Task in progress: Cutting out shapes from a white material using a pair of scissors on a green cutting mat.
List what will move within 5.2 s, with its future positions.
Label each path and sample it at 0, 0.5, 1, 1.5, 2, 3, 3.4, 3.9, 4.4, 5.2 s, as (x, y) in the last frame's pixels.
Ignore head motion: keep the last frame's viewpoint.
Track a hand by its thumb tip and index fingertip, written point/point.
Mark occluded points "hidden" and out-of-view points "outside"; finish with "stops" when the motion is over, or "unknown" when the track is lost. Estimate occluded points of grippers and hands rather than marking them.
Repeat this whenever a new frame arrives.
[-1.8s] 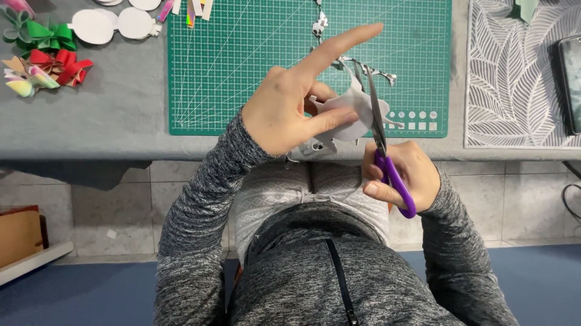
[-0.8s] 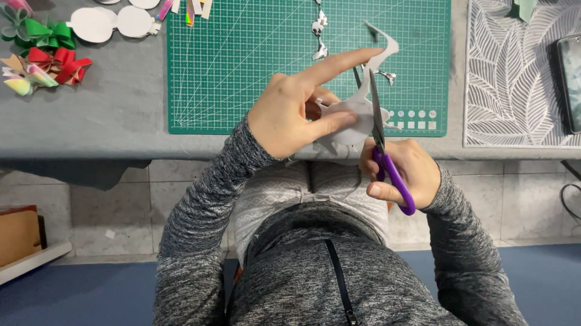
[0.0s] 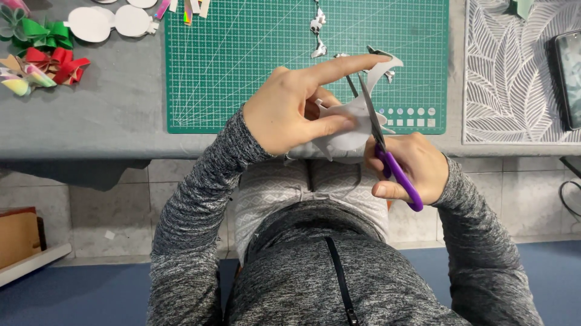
purple-handled scissors: (382, 148) (386, 152) (382, 151) (372, 136) (378, 124) (447, 50) (288, 147) (296, 133) (414, 81) (392, 88)
white bow-shaped material: (347, 127) (347, 132) (357, 133) (356, 132) (359, 126) (164, 78) (155, 85) (207, 89) (305, 121) (324, 93)
short black-and-white patterned scrap: (318, 23) (318, 23) (318, 23) (318, 23) (318, 23) (318, 23) (318, 23) (270, 161) hidden hidden
long black-and-white patterned scrap: (389, 76) (389, 76) (389, 76) (389, 76) (389, 76) (377, 84) hidden hidden hidden hidden
left hand: (351, 124)/(379, 57) (352, 129)/(382, 61) (366, 137)/(361, 47) (367, 117)/(361, 112) (368, 106)/(360, 106) (164, 66)/(149, 54) (152, 66)/(119, 31) (208, 69)/(190, 32) (330, 125)/(335, 67) (324, 117)/(332, 112)
right hand: (370, 195)/(387, 170) (374, 196)/(400, 174) (365, 196)/(375, 179) (347, 180)/(346, 171) (348, 163)/(349, 155) (434, 55)/(404, 51) (293, 160)/(264, 138) (292, 153)/(276, 104) (360, 106)/(374, 91) (345, 114)/(372, 111)

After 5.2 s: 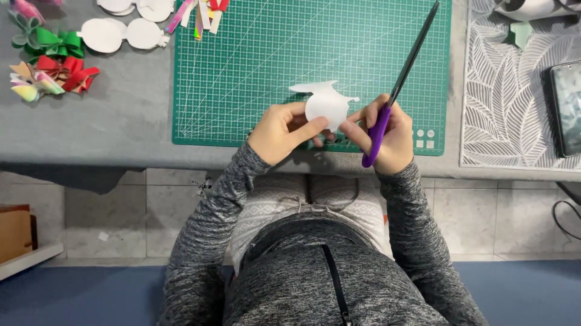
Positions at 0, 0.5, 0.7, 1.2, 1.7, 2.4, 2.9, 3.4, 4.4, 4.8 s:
purple-handled scissors: (390, 102) (360, 192) (351, 197) (345, 168) (348, 170) (350, 171) (352, 170) (358, 162) stops
white bow-shaped material: (325, 105) (323, 105) (325, 106) (330, 111) (335, 112) (338, 114) (339, 105) (320, 112) stops
left hand: (325, 128)/(332, 123) (324, 123)/(326, 119) (326, 124)/(327, 119) (331, 134)/(328, 131) (337, 136)/(328, 139) (338, 140)/(330, 140) (340, 127)/(333, 99) (347, 138)/(337, 93) (345, 138)/(333, 94) (345, 139)/(331, 91)
right hand: (345, 126)/(371, 123) (342, 218)/(352, 206) (344, 234)/(346, 216) (335, 205)/(340, 186) (334, 206)/(343, 188) (336, 207)/(348, 191) (336, 206)/(348, 191) (350, 202)/(338, 186) (348, 201)/(341, 187) (344, 202)/(345, 193)

